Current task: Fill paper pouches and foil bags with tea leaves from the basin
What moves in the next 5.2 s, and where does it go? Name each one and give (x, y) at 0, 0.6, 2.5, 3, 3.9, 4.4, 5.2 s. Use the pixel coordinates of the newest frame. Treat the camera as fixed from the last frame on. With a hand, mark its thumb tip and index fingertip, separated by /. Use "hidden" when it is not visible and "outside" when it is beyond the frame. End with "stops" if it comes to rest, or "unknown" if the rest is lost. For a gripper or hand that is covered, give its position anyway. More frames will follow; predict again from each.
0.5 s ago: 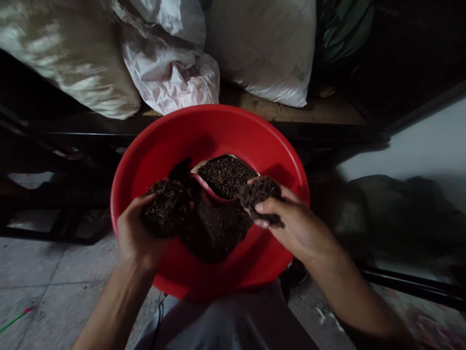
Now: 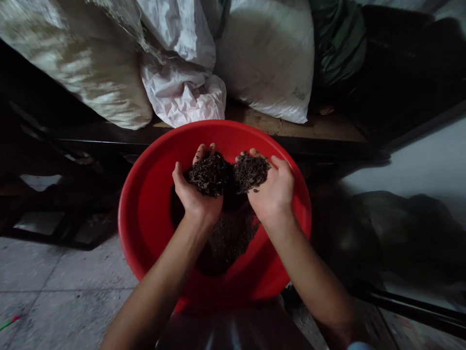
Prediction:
red and gold paper-lined tea pouch: (230, 192) (230, 192) (225, 200) (223, 216) (226, 175) (227, 123) (222, 126)
loose dark tea leaves: (227, 174) (231, 179) (224, 231) stops
left hand: (181, 155)/(210, 144) (166, 163)/(170, 152) (201, 187)/(216, 182) (208, 201)/(209, 199) (214, 161)/(211, 154) (206, 125)/(209, 115) unknown
right hand: (269, 151)/(244, 147) (292, 165)/(261, 151) (203, 185)/(199, 158) (227, 181)/(225, 160) (238, 175)/(246, 156) (247, 143)/(267, 113) (249, 146)/(259, 124)

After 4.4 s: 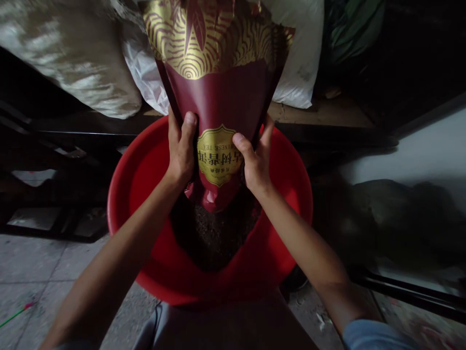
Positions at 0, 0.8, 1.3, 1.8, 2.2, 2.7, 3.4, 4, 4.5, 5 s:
red and gold paper-lined tea pouch: (217, 107) (214, 111) (226, 213) (151, 196) (182, 193) (215, 169) (186, 163) (200, 163) (191, 169) (194, 164)
loose dark tea leaves: (215, 236) (215, 236) (215, 236) (215, 236) (216, 219) (233, 161) (205, 226) (205, 226) (206, 150) (204, 229)
right hand: (242, 132)/(267, 93) (246, 135)/(258, 109) (255, 210)/(251, 198) (207, 199)/(209, 180) (215, 221)/(210, 210) (244, 131)/(246, 115) (230, 178)/(233, 170) (238, 172)/(235, 173) (207, 129)/(205, 128) (232, 174)/(231, 172)

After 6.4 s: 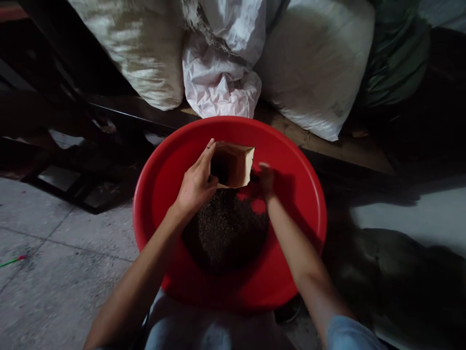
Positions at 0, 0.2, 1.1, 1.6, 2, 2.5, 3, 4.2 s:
red and gold paper-lined tea pouch: (232, 165) (220, 163) (232, 174) (230, 172) (230, 168) (229, 177) (234, 173) (232, 171)
loose dark tea leaves: (224, 231) (224, 231) (249, 165) (221, 235) (222, 235) (262, 165) (223, 238) (223, 238)
left hand: (207, 178)/(217, 141) (199, 175)/(208, 140) (225, 188)/(231, 153) (207, 183)/(220, 150) (206, 180)/(220, 146) (215, 185)/(229, 151) (211, 181)/(223, 148) (211, 180)/(221, 148)
right hand: (263, 164)/(253, 162) (215, 191)/(219, 187) (261, 139)/(255, 136) (245, 186)/(249, 179) (217, 227)/(217, 224) (260, 140)/(256, 139) unknown

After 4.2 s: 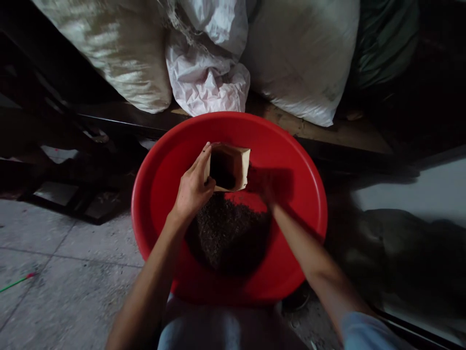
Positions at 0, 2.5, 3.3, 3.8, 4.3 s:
red and gold paper-lined tea pouch: (228, 168) (249, 160) (244, 167) (238, 172) (234, 170)
loose dark tea leaves: (227, 236) (227, 236) (293, 105) (223, 242) (219, 239)
left hand: (207, 180)/(214, 145) (226, 163)/(237, 121) (227, 174)/(228, 139) (220, 177)/(219, 142) (216, 176)/(215, 144)

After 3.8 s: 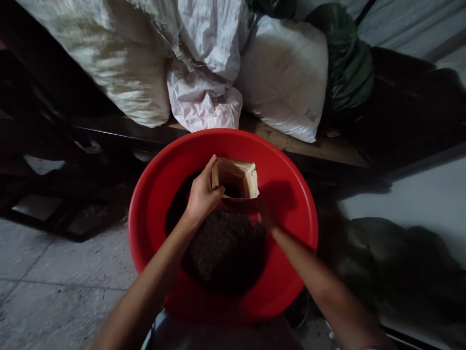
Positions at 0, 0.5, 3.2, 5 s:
red and gold paper-lined tea pouch: (235, 183) (231, 181) (234, 196) (246, 212)
left hand: (219, 187)/(218, 155) (215, 187)/(214, 157) (203, 208)/(198, 203) (236, 190)/(252, 197)

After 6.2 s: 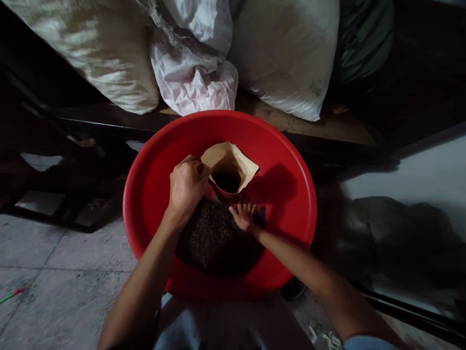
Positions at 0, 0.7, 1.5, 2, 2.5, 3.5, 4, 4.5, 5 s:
red and gold paper-lined tea pouch: (228, 173) (226, 176) (226, 175) (198, 184) (215, 166) (213, 171) (214, 171) (213, 178) (215, 172)
loose dark tea leaves: (218, 239) (223, 235) (220, 244) (220, 244) (211, 235) (211, 241) (222, 240) (219, 161) (217, 244)
left hand: (204, 165)/(204, 177) (199, 171)/(198, 179) (203, 165)/(201, 175) (188, 156)/(191, 158) (191, 154)/(191, 165) (188, 161)/(190, 172) (189, 161)/(189, 174) (189, 168)/(192, 177) (186, 159)/(192, 171)
right hand: (229, 206)/(231, 197) (219, 238)/(215, 227) (277, 157)/(264, 156) (192, 228)/(214, 212) (204, 242)/(203, 231) unknown

